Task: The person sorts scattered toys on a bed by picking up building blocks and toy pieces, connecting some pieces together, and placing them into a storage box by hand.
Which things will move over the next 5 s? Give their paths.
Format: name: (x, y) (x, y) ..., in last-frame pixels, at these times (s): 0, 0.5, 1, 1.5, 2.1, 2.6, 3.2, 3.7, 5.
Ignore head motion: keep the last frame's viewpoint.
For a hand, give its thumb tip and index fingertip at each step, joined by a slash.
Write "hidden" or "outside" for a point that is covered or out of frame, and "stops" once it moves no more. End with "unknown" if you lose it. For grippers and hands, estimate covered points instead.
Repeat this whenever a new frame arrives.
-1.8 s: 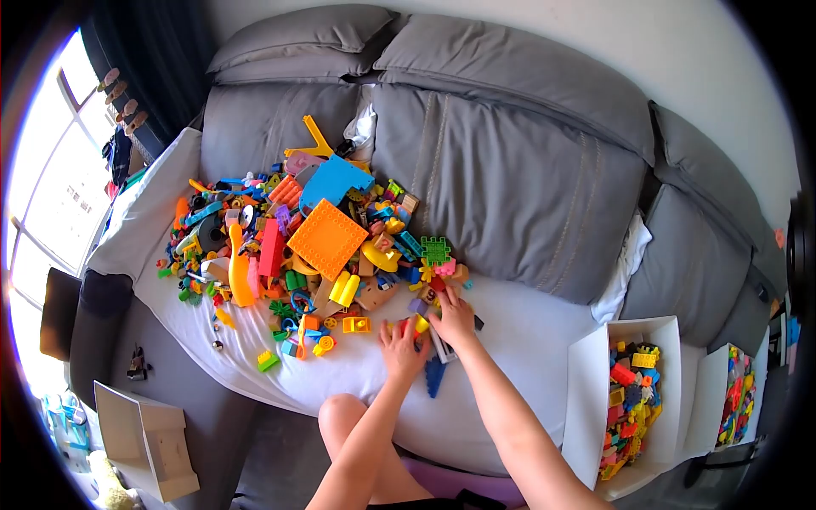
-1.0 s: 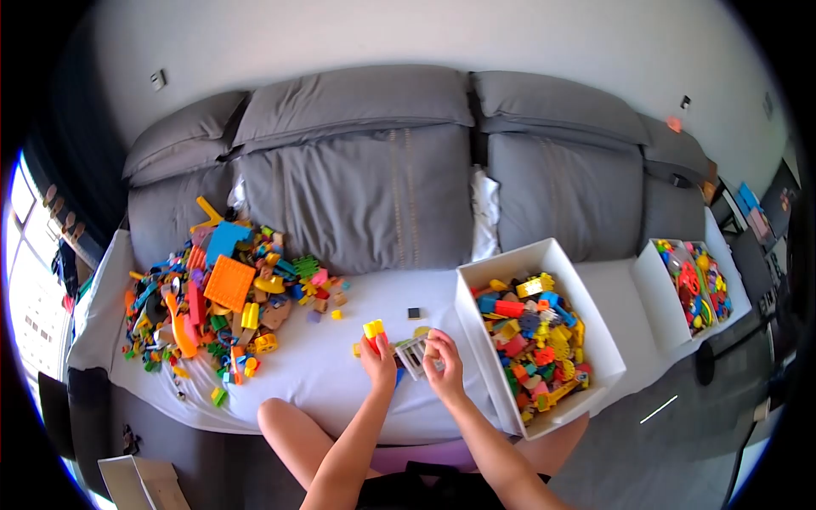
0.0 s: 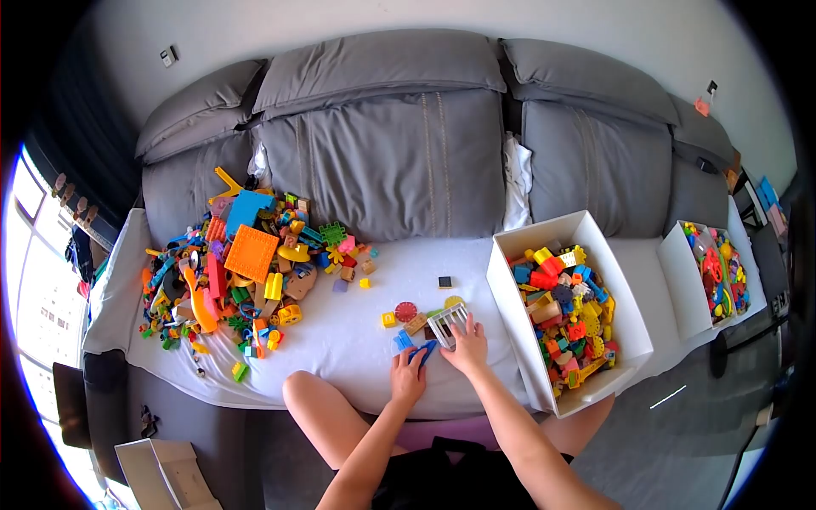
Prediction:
white fence piece: (449, 324) (478, 332) (598, 314) stops
dark blue stepped block: (423, 351) (428, 324) (521, 282) stops
light blue block: (403, 340) (403, 340) (403, 340) (399, 341) (439, 330) hidden hidden hidden hidden
dark brown flat piece: hidden hidden (444, 333) (433, 331) (490, 343) hidden hidden hidden hidden
tan wooden tile: (416, 324) (416, 324) (416, 324) (416, 324) (416, 324) (416, 324) (420, 332) (491, 312) hidden
small green flat piece: hidden hidden (437, 315) (437, 315) (437, 315) (437, 315) (442, 337) (522, 337) hidden
red gear disc: (405, 311) (405, 311) (405, 311) (405, 311) (405, 311) (405, 311) (405, 311) (405, 311) (427, 333)
yellow gear disc: (454, 303) (454, 303) (454, 303) (454, 303) (454, 303) (454, 303) (454, 303) (454, 303) (436, 334)
small yellow round block: (389, 319) (389, 319) (389, 319) (389, 319) (389, 319) (389, 319) (389, 319) (389, 319) (423, 344)
left hand: (422, 368)/(424, 349) (430, 334)/(425, 323) (481, 315)/(474, 299) (409, 347)/(401, 328) (436, 335)/(427, 322) (462, 341)/(467, 335) (422, 344)/(427, 326) (493, 320)/(487, 307) (428, 343)/(423, 323)
right hand: (444, 348)/(455, 324) (519, 339)/(510, 340) (513, 353)/(511, 344) (438, 342)/(440, 325) (490, 349)/(480, 354) (487, 351)/(484, 346) (437, 340)/(438, 328) (518, 346)/(528, 332) (439, 333)/(442, 332)

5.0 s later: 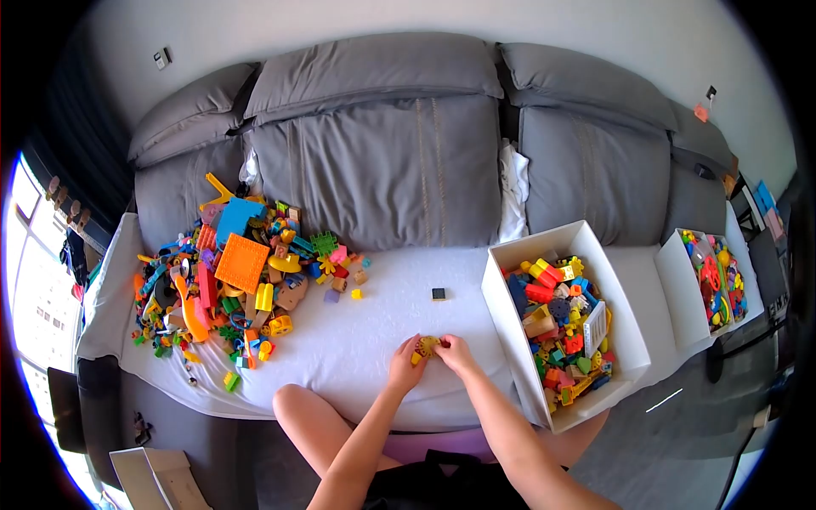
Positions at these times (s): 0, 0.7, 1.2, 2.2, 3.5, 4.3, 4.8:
red gear disc: (420, 347) (575, 327) hidden hidden hidden hidden hidden
yellow gear disc: (430, 346) (574, 350) stops
black square tile: (439, 293) (439, 293) (402, 302) (418, 337) stops
green lattice piece: (323, 244) (323, 244) (323, 244) (326, 265) hidden hidden (457, 362)
pink block: (338, 255) (338, 255) (338, 255) (341, 295) (431, 377) stops
yellow flower gear: hidden hidden hidden (307, 280) (407, 351) (419, 364) (408, 361)
left hand: (421, 356)/(416, 336) (476, 316)/(480, 307) (329, 303)/(315, 290) (330, 284)/(305, 281) (422, 348)/(408, 326) (512, 299)/(496, 283) (415, 369)/(412, 349)
right hand: (432, 346)/(436, 344) (500, 338)/(498, 328) (385, 285)/(394, 277) (312, 256)/(322, 250) (411, 339)/(413, 323) (552, 347)/(549, 337) (477, 369)/(478, 352)

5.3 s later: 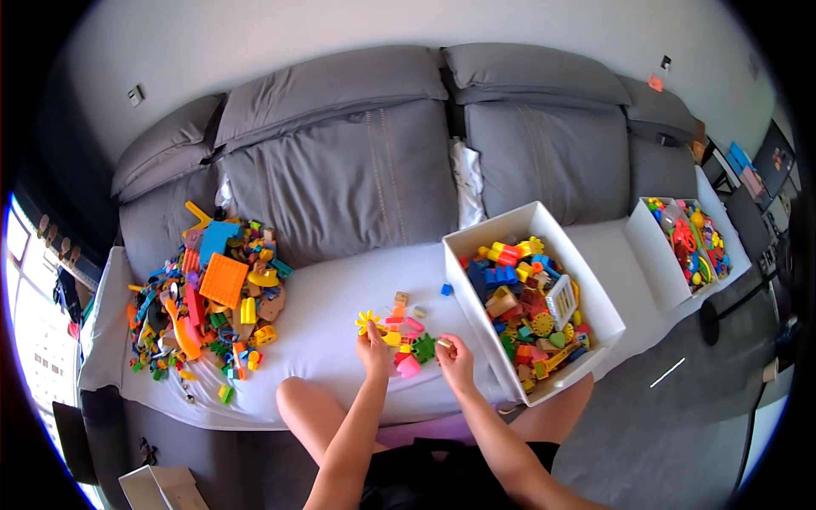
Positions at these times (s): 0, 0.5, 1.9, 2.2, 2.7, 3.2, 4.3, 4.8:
green lattice piece: (423, 347) (423, 347) (479, 363) (489, 375) hidden hidden hidden hidden
pink block: (408, 366) (408, 366) (455, 349) (450, 342) (589, 339) stops
yellow flower gear: (367, 321) (527, 347) stops
red square block: hidden (404, 359) (404, 359) (404, 359) (404, 359) (400, 359) (559, 330) (559, 330)
lavender block: hidden (380, 356) (380, 356) (380, 356) (380, 356) (380, 356) (380, 356) (395, 348)
left hand: (369, 321)/(378, 325) (456, 329)/(460, 328) (456, 367)/(458, 341) (461, 348)/(452, 328) (505, 332)/(504, 309) (386, 377)/(382, 355) (413, 351)/(412, 335) (387, 367)/(381, 348)
right hand: (437, 345)/(440, 336) (483, 357)/(489, 339) (476, 368)/(470, 367) (487, 380)/(484, 383) (525, 363)/(529, 351) (398, 366)/(397, 350) (447, 353)/(455, 334) (412, 341)/(412, 327)

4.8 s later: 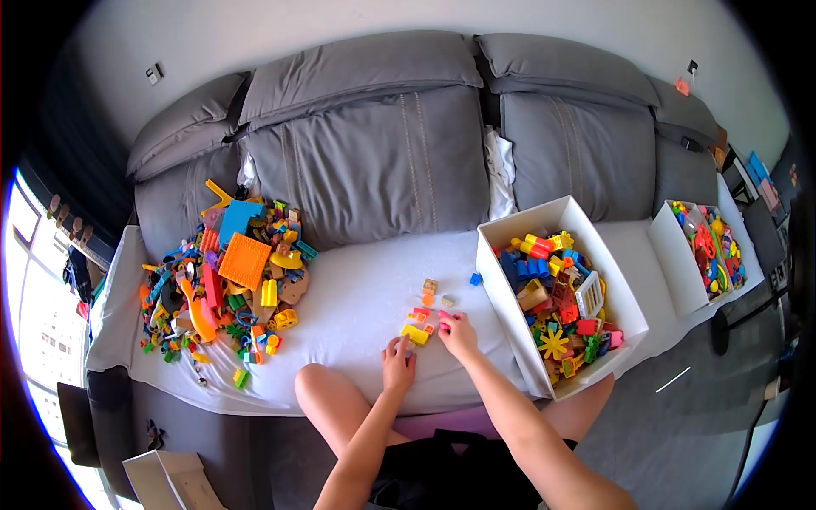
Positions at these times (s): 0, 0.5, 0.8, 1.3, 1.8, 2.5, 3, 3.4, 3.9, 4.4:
small blue block: (476, 278) (476, 278) (476, 278) (476, 278) (476, 278) (476, 278) (474, 278) (474, 298) (474, 328) hidden
wooden cube: (430, 286) (430, 286) (430, 286) (430, 286) (430, 286) (430, 286) (430, 286) (423, 297) (414, 313) hidden
lavender block: (423, 337) (438, 329) (491, 327) (578, 320) (578, 320) (578, 320) hidden hidden hidden hidden
left hand: (413, 356)/(408, 336) (427, 319)/(435, 312) (533, 306)/(541, 291) (421, 345)/(421, 323) (408, 349)/(397, 335) (502, 310)/(500, 301) (414, 321)/(406, 298) (434, 306)/(440, 288) (420, 306)/(414, 299) (508, 304)/(516, 293)
right hand: (439, 331)/(440, 316) (486, 327)/(488, 315) (565, 336)/(582, 333) (442, 343)/(439, 325) (438, 342)/(439, 337) (527, 339)/(540, 322) (456, 292)/(464, 272) (441, 317)/(442, 307) (462, 322)/(462, 321) (526, 329)/(550, 312)

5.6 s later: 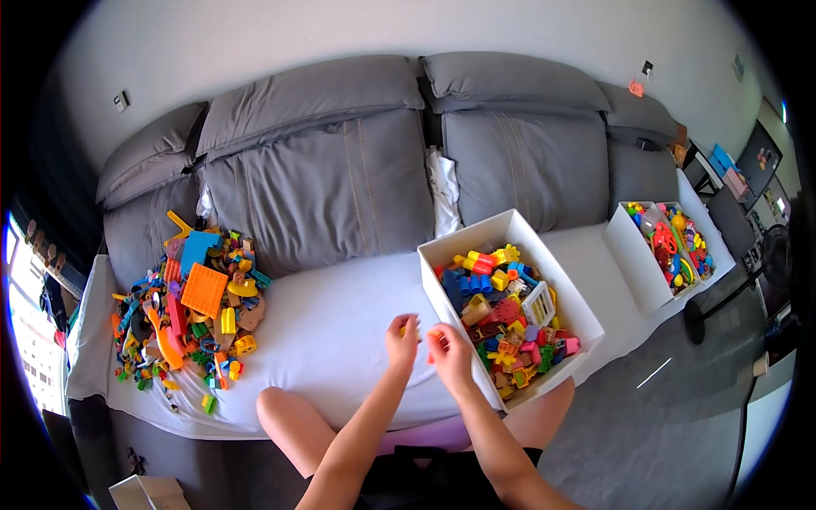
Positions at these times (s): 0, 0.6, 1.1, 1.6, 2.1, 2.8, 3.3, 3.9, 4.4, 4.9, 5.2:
large white storage box: (510, 311) (510, 310) (469, 310) (394, 320) (396, 316) (387, 325) stops
lime green and yellow block: (208, 403) (208, 403) (208, 403) (208, 403) (208, 403) (220, 384) (247, 361) (242, 357) (354, 311) stops
yellow printed block: (245, 344) (245, 344) (245, 344) (245, 344) (245, 344) (245, 344) (245, 344) (245, 344) (245, 344) (278, 353) (299, 369)
blue brick: hidden hidden hidden hidden hidden hidden hidden (239, 358) (239, 358) (246, 354) (253, 369)
left hand: (412, 317)/(416, 316) (409, 334)/(407, 325) (362, 346)/(365, 344) (279, 408)/(287, 410) (258, 396)/(262, 396) (223, 385)/(207, 371) (244, 359)/(227, 350) (238, 355)/(227, 351) (275, 346)/(268, 331) (259, 367)/(257, 347) (261, 381)/(264, 366)
right hand: (431, 336)/(433, 334) (454, 331)/(457, 328) (405, 322)/(409, 318) (319, 329)/(322, 325) (313, 331)/(322, 321) (231, 372)/(225, 354) (248, 371)/(250, 360) (250, 360)/(253, 353) (282, 355)/(275, 334) (269, 361)/(263, 346) (280, 375)/(288, 361)

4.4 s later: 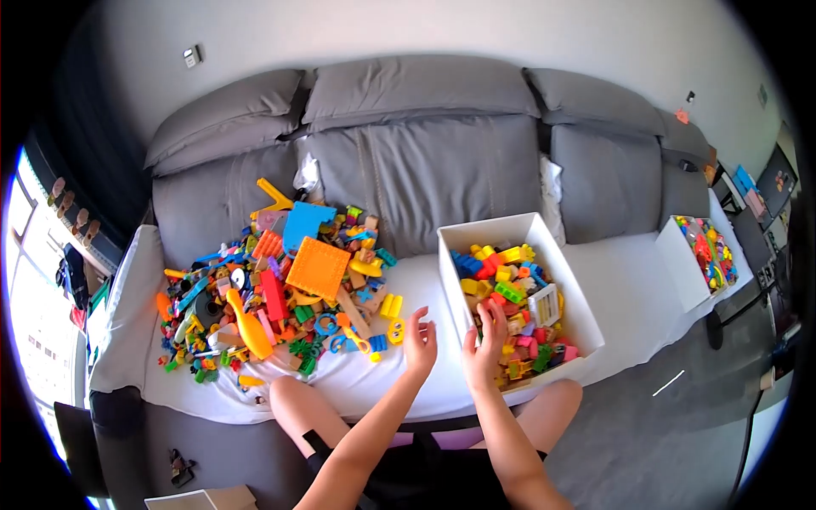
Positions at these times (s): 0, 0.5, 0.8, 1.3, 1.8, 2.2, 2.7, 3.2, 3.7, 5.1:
orange square baseplate: (319, 268) (319, 268) (319, 268) (319, 268) (319, 268) (320, 263) (361, 283) (326, 291) (427, 265) (519, 258)
yellow round toy piece: (366, 265) (366, 265) (366, 265) (366, 265) (366, 265) (360, 264) (389, 277) (421, 291) (475, 305) (527, 292)
yellow printed block: (396, 331) (398, 337) (424, 353) (505, 324) (568, 333) stops
blue brick: (377, 343) (372, 339) (386, 354) (488, 275) hidden hidden hidden hidden hidden hidden
left hand: (433, 325)/(426, 311) (383, 353)/(383, 331) (388, 367)/(394, 350) (496, 284)/(478, 263) (367, 320)/(361, 305) (335, 289)/(317, 254) (370, 306)/(362, 270) (339, 304)/(324, 295) (425, 276)/(417, 267) (390, 322)/(376, 285)
right hand: (476, 329)/(482, 306) (395, 346)/(390, 329) (417, 358)/(425, 343) (496, 336)/(517, 316) (398, 326)/(400, 306) (359, 277)/(356, 253) (397, 292)/(388, 270) (431, 303)/(439, 282) (477, 323)/(491, 306) (422, 331)/(419, 331)

